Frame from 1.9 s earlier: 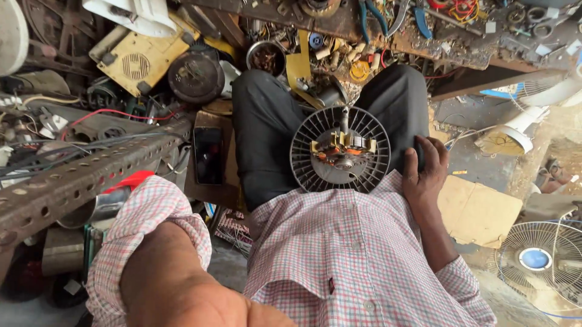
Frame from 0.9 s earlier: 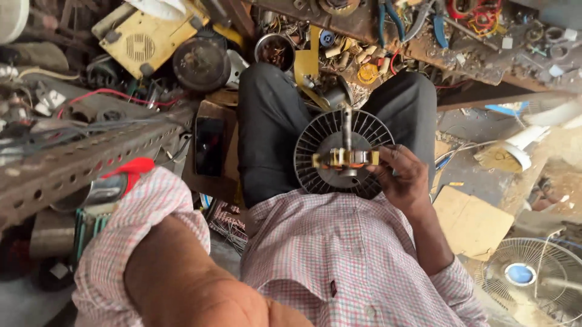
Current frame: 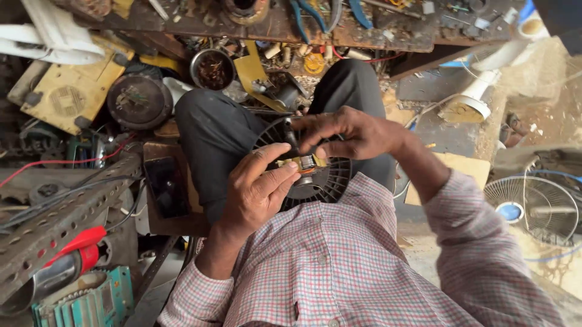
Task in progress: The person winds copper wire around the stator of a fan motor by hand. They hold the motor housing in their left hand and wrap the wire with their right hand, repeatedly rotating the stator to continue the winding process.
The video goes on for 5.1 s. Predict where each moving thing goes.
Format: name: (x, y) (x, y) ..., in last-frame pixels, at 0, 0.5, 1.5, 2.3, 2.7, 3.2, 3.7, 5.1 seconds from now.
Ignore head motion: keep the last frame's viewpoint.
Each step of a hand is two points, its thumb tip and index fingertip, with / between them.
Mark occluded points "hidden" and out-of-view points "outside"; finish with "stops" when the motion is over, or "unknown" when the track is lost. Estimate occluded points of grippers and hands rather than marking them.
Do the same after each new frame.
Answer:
left hand: (299, 174)/(293, 164) (311, 134)/(297, 131) (307, 178)/(308, 169) (305, 159)/(301, 152) (306, 158)/(303, 141) (311, 131)/(302, 130) (302, 169)/(301, 166) (309, 184)/(307, 175)
right hand: (317, 157)/(302, 152) (312, 126)/(314, 122) (338, 158)/(334, 154) (320, 116)/(317, 111) (348, 184)/(337, 180) (315, 109)/(316, 106) (324, 127)/(321, 122) (333, 131)/(336, 127)

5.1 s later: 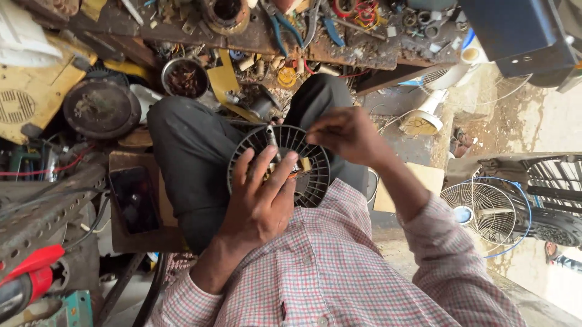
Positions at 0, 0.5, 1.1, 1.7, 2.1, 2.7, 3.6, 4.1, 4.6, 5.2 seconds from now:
fan motor stator with round black grille: (284, 167) (280, 169) (280, 171) (290, 166) (286, 169) (281, 169) (289, 168) (271, 174) (288, 167) (291, 169)
left hand: (289, 191)/(287, 182) (284, 151)/(282, 145) (280, 146)/(277, 140) (289, 172)/(284, 167) (284, 174)/(289, 167) (295, 138)/(282, 134) (286, 165)/(287, 158) (292, 143)/(286, 139) (285, 144)/(278, 139) (288, 151)/(279, 147)
right hand: (310, 141)/(312, 136) (310, 203)/(305, 197) (292, 191)/(293, 187) (296, 124)/(296, 121) (329, 204)/(323, 197) (298, 132)/(298, 132) (316, 188)/(311, 184) (302, 172)/(301, 171) (297, 124)/(297, 122) (299, 121)/(298, 119)

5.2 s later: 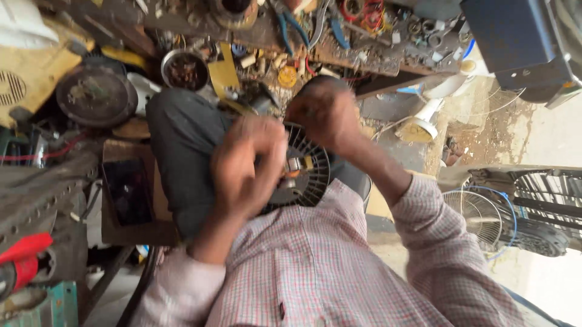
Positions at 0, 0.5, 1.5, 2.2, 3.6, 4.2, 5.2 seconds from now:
fan motor stator with round black grille: (290, 168) (281, 166) (268, 171) (275, 169) (290, 165) (281, 168) (284, 167)
left hand: (288, 150)/(280, 146) (291, 189)/(291, 182) (288, 144)/(283, 137) (281, 150)/(276, 146) (283, 159)/(279, 155) (291, 189)/(288, 181) (295, 137)/(283, 135)
right hand: (299, 121)/(299, 120) (317, 170)/(319, 166) (294, 169)/(293, 165) (296, 188)/(287, 186) (296, 117)/(295, 115) (328, 127)/(334, 123) (297, 119)/(298, 118)

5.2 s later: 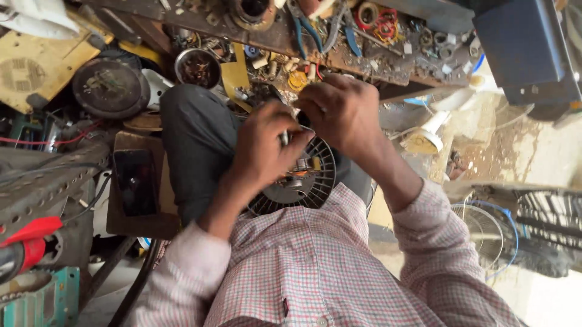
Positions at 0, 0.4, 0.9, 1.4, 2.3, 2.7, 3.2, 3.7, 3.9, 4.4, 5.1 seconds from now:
fan motor stator with round black grille: (294, 168) (286, 167) (295, 167) (276, 172) (288, 165) (276, 171) (295, 168) (287, 167) (297, 167) (288, 165) (289, 166)
left hand: (306, 139)/(294, 137) (296, 183)/(300, 174) (299, 159)/(296, 150) (299, 140)/(295, 136) (296, 177)/(288, 163) (305, 141)/(296, 137) (299, 150)/(292, 141) (293, 188)/(295, 181) (295, 154)/(292, 151) (293, 189)/(288, 182) (294, 189)/(295, 177)
right hand: (309, 122)/(309, 121) (329, 155)/(330, 153) (318, 199)/(319, 196) (308, 167)/(305, 166) (326, 160)/(329, 157) (304, 163)/(301, 158) (308, 122)/(307, 118) (322, 158)/(326, 153) (313, 121)/(311, 119) (321, 146)/(322, 143) (325, 155)/(326, 151)

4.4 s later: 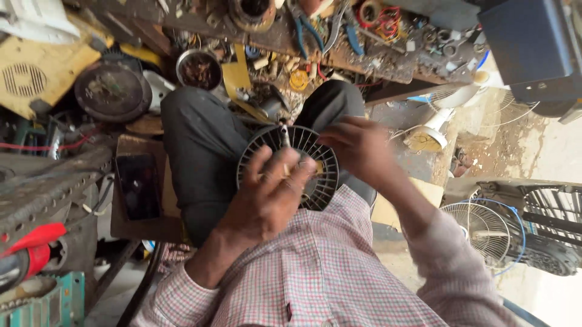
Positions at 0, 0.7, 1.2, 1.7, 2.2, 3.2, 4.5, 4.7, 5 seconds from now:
left hand: (296, 193)/(292, 185) (297, 192)/(298, 180) (300, 155)/(301, 149) (309, 141)/(297, 132) (290, 150)/(297, 137) (301, 138)/(292, 137) (299, 194)/(300, 183) (301, 181)/(301, 171) (304, 136)/(294, 130)
right hand: (324, 148)/(325, 145) (328, 157)/(329, 153) (316, 202)/(312, 199) (310, 128)/(312, 127) (297, 151)/(298, 144) (306, 135)/(301, 134) (325, 173)/(325, 167) (307, 132)/(305, 130) (312, 109)/(314, 108)

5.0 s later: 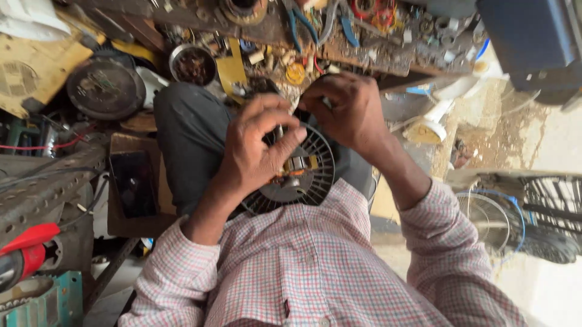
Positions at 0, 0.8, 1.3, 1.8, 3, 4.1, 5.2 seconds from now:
fan motor stator with round black grille: (290, 167) (294, 163) (287, 165) (290, 168) (276, 169) (294, 162) (287, 165)
thin copper winding wire: (296, 173) (299, 171) (297, 172) (296, 174) (273, 176) (297, 170) hidden
left hand: (299, 130)/(289, 124) (292, 154)/(288, 152) (297, 183)/(294, 176) (295, 154)/(292, 149) (298, 137)/(290, 131) (288, 155)/(282, 153) (292, 177)/(295, 168)
right hand: (307, 102)/(310, 101) (306, 104)/(306, 105) (319, 150)/(319, 145) (312, 193)/(317, 187) (300, 176)/(301, 166) (307, 121)/(306, 118) (323, 153)/(317, 152)

